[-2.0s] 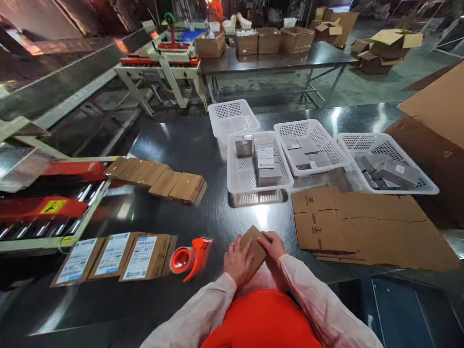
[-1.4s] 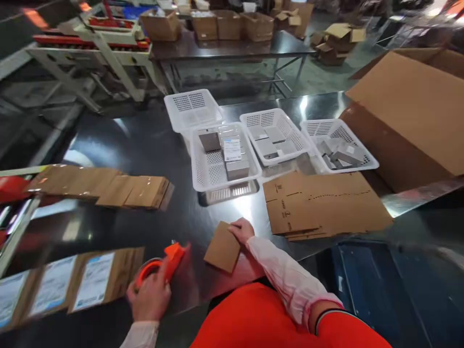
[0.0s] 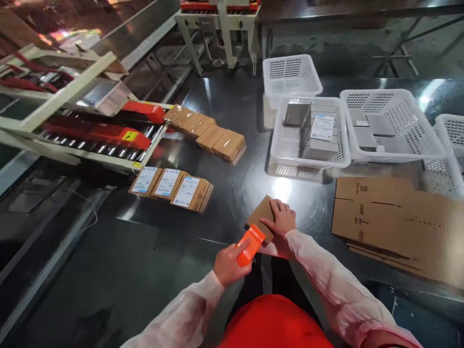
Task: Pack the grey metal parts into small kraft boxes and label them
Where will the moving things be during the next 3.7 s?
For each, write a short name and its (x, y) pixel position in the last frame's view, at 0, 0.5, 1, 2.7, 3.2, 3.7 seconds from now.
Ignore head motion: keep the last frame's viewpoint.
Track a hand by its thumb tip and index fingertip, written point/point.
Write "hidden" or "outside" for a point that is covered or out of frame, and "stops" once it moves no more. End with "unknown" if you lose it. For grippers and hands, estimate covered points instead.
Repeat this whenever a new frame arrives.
orange tape dispenser: (249, 246) (229, 274) (259, 234) (227, 276) (224, 268) (221, 261)
small kraft box: (264, 219) (249, 239) (264, 226) (253, 249) (251, 231) (254, 159)
left hand: (244, 264)/(247, 244) (229, 289)/(233, 267) (263, 247)/(263, 231) (223, 300)/(229, 280) (246, 284)/(245, 258) (223, 259)/(220, 242)
right hand: (263, 217)/(271, 199) (245, 234)/(249, 214) (279, 236)/(266, 207) (269, 251)/(247, 228) (260, 240)/(257, 209) (332, 201)/(358, 191)

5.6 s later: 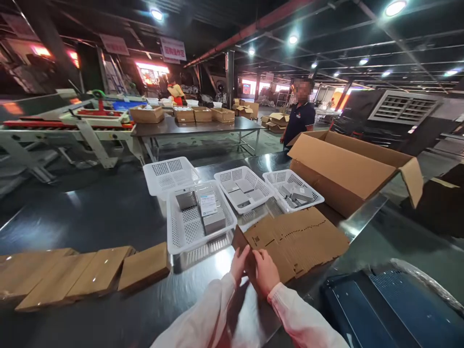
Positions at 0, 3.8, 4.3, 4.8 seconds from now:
small kraft box: (248, 255) hidden hidden (210, 298)

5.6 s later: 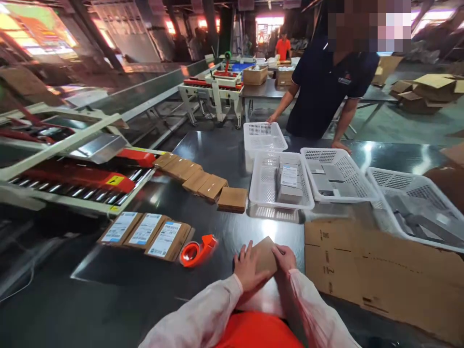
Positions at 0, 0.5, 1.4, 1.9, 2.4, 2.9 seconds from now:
orange tape dispenser: (198, 251) (215, 259) (237, 294) (225, 301) (208, 311) outside
small kraft box: (262, 258) (258, 261) (251, 265) (223, 290) (244, 271) (233, 286)
left hand: (262, 272)/(255, 245) (210, 275)/(217, 255) (231, 317)/(237, 288) unknown

